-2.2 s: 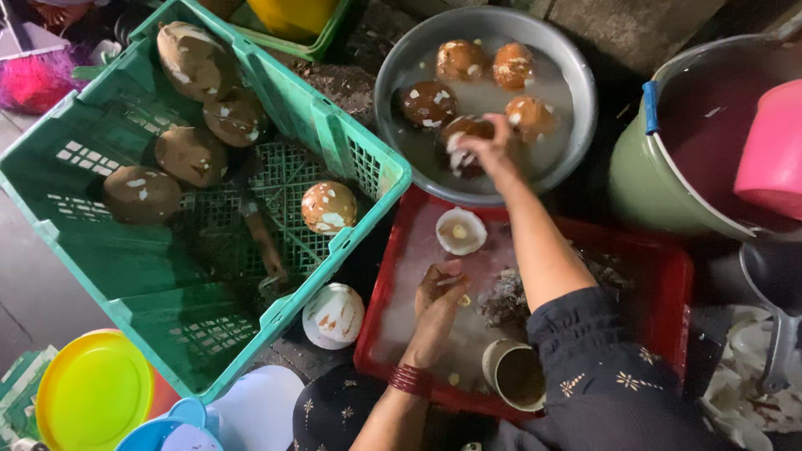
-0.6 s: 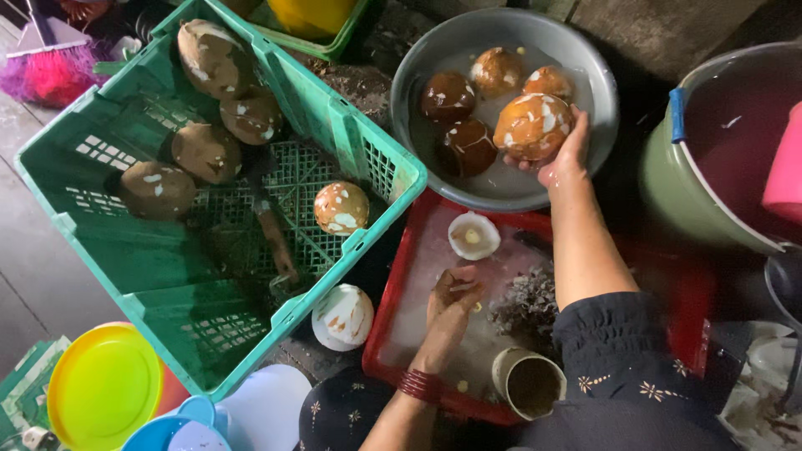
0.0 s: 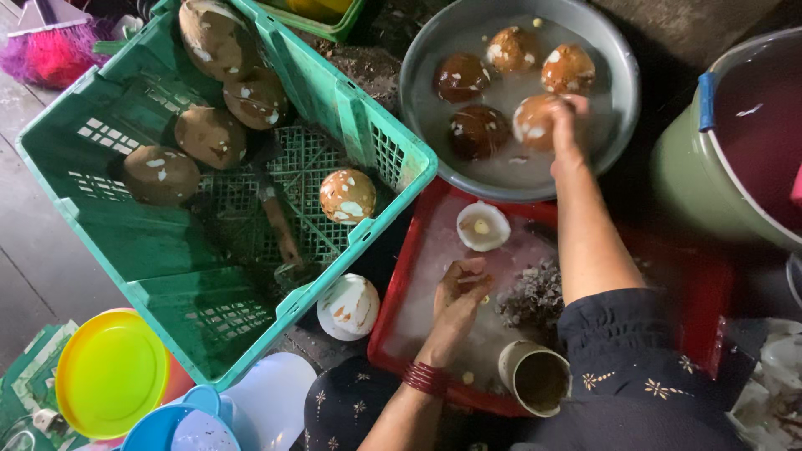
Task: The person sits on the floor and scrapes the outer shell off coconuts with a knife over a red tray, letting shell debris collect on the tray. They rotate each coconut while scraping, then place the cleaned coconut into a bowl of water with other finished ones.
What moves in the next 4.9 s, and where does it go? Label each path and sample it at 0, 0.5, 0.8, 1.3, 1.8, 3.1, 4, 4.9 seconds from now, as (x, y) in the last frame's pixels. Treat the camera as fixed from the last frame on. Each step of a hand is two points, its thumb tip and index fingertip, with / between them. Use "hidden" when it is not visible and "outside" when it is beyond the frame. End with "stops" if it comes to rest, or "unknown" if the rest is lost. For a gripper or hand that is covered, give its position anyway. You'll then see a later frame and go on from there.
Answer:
orange-brown coconut with white patches: (541, 121) (545, 112) (550, 108) (516, 327) (540, 336) (535, 330) (505, 318) (528, 337)
dark-bladed knife with wooden handle: hidden hidden hidden (567, 240) (567, 240) (581, 229) (624, 309) (707, 356)
left hand: (491, 281)/(484, 264) (491, 280)/(484, 263) (488, 271)/(484, 254) (507, 316)/(514, 281) (553, 369)/(557, 311) (555, 360)/(545, 302) (568, 260)/(570, 260) (505, 298)/(503, 280)
right hand: (547, 94)/(561, 83) (546, 97)/(574, 76) (577, 96)/(576, 78) (520, 381)/(538, 327) (599, 330)/(613, 294) (630, 232)/(631, 216) (601, 321)/(647, 280) (645, 312)/(628, 306)

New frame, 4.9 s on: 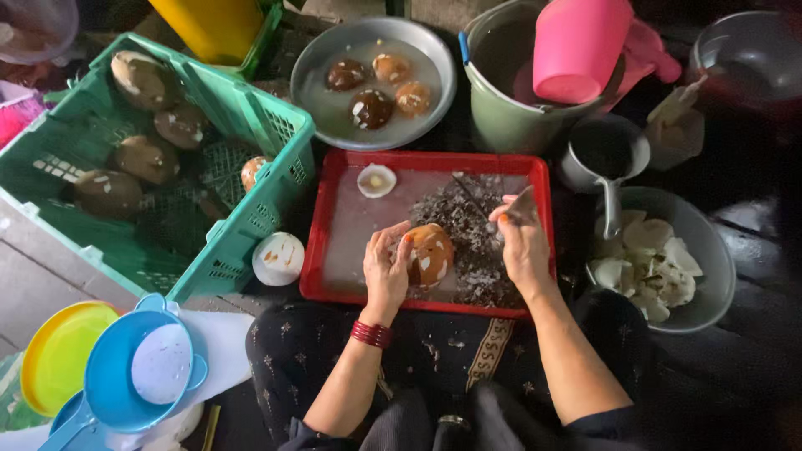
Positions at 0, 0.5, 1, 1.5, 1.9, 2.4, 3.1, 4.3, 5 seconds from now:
dark-bladed knife with wooden handle: (518, 209) (441, 240) (400, 219) (482, 217) (468, 238) (443, 262) (454, 230) (438, 255) (427, 255)
left hand: (408, 236)/(405, 224) (442, 224)/(446, 212) (365, 209)/(382, 201) (407, 229)/(391, 198) (435, 290)/(410, 227) (446, 283)/(412, 228) (443, 281)/(409, 226) (435, 283)/(396, 224) (440, 270)/(398, 231)
right hand: (503, 215)/(495, 218) (448, 243)/(447, 216) (503, 230)/(504, 196) (487, 234)/(494, 216) (471, 244)/(467, 229) (443, 276)/(451, 229) (449, 234)/(456, 210) (431, 266)/(444, 227) (422, 266)/(443, 221)

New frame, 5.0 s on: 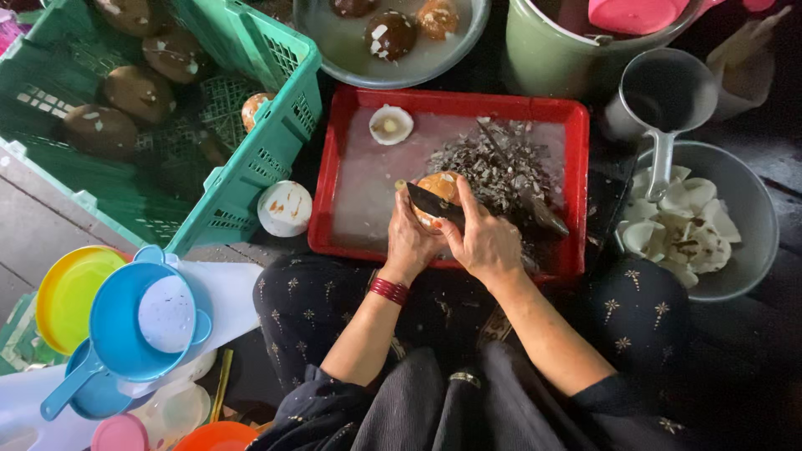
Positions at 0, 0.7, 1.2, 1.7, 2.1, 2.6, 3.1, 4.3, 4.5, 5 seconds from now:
dark-bladed knife with wooden handle: (445, 210) (474, 175) (454, 206) (453, 206) (456, 188) (461, 178) (454, 184) (451, 212) (451, 205) (446, 216)
left hand: (456, 225)/(413, 181) (462, 230)/(421, 180) (457, 229)/(430, 173) (460, 228)/(433, 173) (462, 234)/(434, 177) (461, 240)/(439, 178) (463, 229)/(438, 176) (466, 228)/(436, 172) (463, 214)/(432, 167) (458, 217)/(425, 171)
right hand: (437, 221)/(464, 172) (467, 175)/(481, 163) (449, 218)/(472, 175) (455, 215)/(475, 184) (457, 197)/(469, 183) (458, 186)/(467, 189) (459, 197)/(477, 191) (446, 223)/(478, 176) (449, 213)/(478, 173) (445, 227)/(478, 182)

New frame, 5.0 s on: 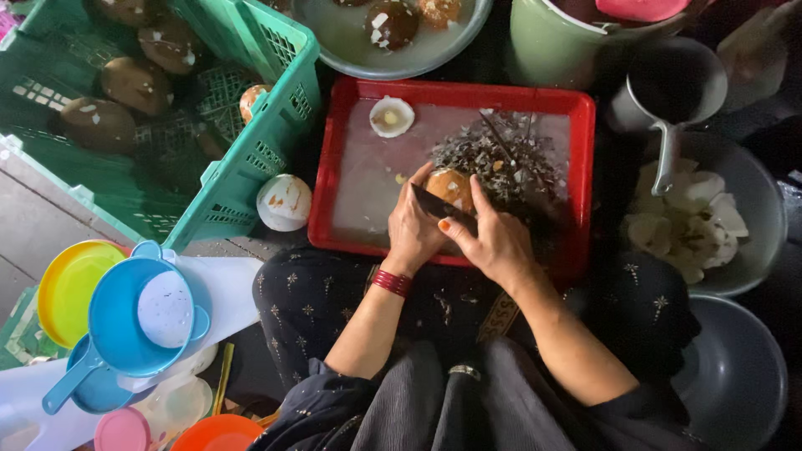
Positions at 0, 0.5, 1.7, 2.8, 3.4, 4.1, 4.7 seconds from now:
orange-brown coconut with white patches: (449, 194) (450, 199) (447, 194) (457, 187) (457, 190) (462, 197) (465, 194)
dark-bladed knife with wooden handle: (447, 210) (454, 189) (503, 225) (458, 191) (460, 183) (493, 184) (473, 194)
left hand: (460, 211)/(427, 164) (465, 222)/(433, 171) (467, 230)/(431, 165) (465, 208)/(443, 158) (467, 200)/(446, 163) (477, 226)/(452, 165) (477, 220)/(455, 166)
right hand: (447, 222)/(480, 176) (452, 204)/(483, 168) (487, 178)/(486, 206) (459, 201)/(486, 173) (461, 192)/(483, 169) (482, 167)/(478, 176) (490, 163)/(483, 170)

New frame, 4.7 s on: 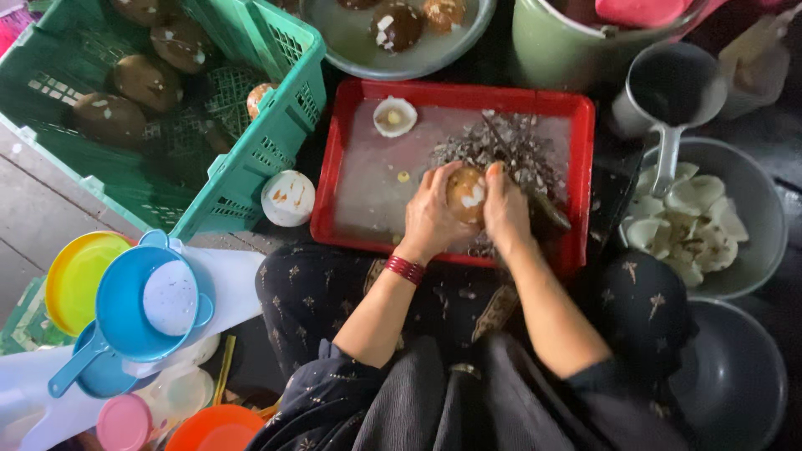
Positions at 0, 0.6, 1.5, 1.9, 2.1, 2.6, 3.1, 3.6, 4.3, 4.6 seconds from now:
dark-bladed knife with wooden handle: (473, 195) (451, 205) (449, 208) (449, 199) (459, 178) (506, 215) (459, 198) (504, 229) (469, 190) (467, 192)
left hand: (477, 220)/(457, 167) (468, 220)/(443, 164) (466, 218)/(435, 167) (465, 211)/(437, 167) (469, 197)/(436, 164) (473, 226)/(440, 163) (471, 220)/(446, 165) (475, 231)/(441, 168) (479, 228)/(453, 166) (476, 227)/(453, 168)
right hand: (491, 165)/(484, 172) (451, 220)/(488, 172) (446, 222)/(489, 170) (447, 214)/(489, 169) (459, 191)/(493, 160) (494, 174)/(491, 208) (462, 210)/(494, 176) (505, 175)/(499, 216) (468, 201)/(491, 169) (472, 206)/(495, 175)

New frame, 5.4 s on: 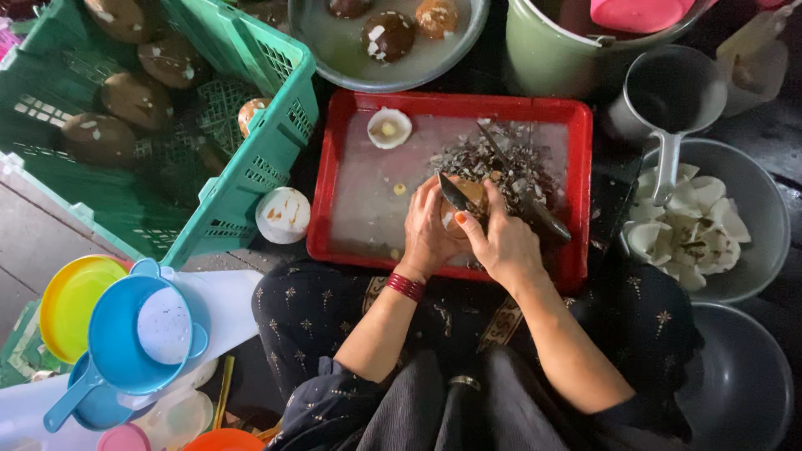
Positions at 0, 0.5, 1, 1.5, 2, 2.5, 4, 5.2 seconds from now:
dark-bladed knife with wooden handle: (461, 202) (508, 206) (505, 238) (520, 258) (519, 255) (461, 196) (503, 200) (520, 142)
left hand: (477, 229)/(453, 179) (480, 235)/(456, 185) (473, 238)/(452, 177) (466, 232)/(455, 187) (469, 234)/(428, 182) (471, 233)/(435, 177) (469, 234)/(452, 186) (436, 210)/(414, 181)
right hand: (465, 217)/(495, 182) (490, 183)/(484, 200) (515, 170)/(486, 180) (498, 185)/(491, 213) (497, 186)/(494, 222) (462, 213)/(488, 185) (493, 191)/(485, 180) (521, 158)/(529, 135)

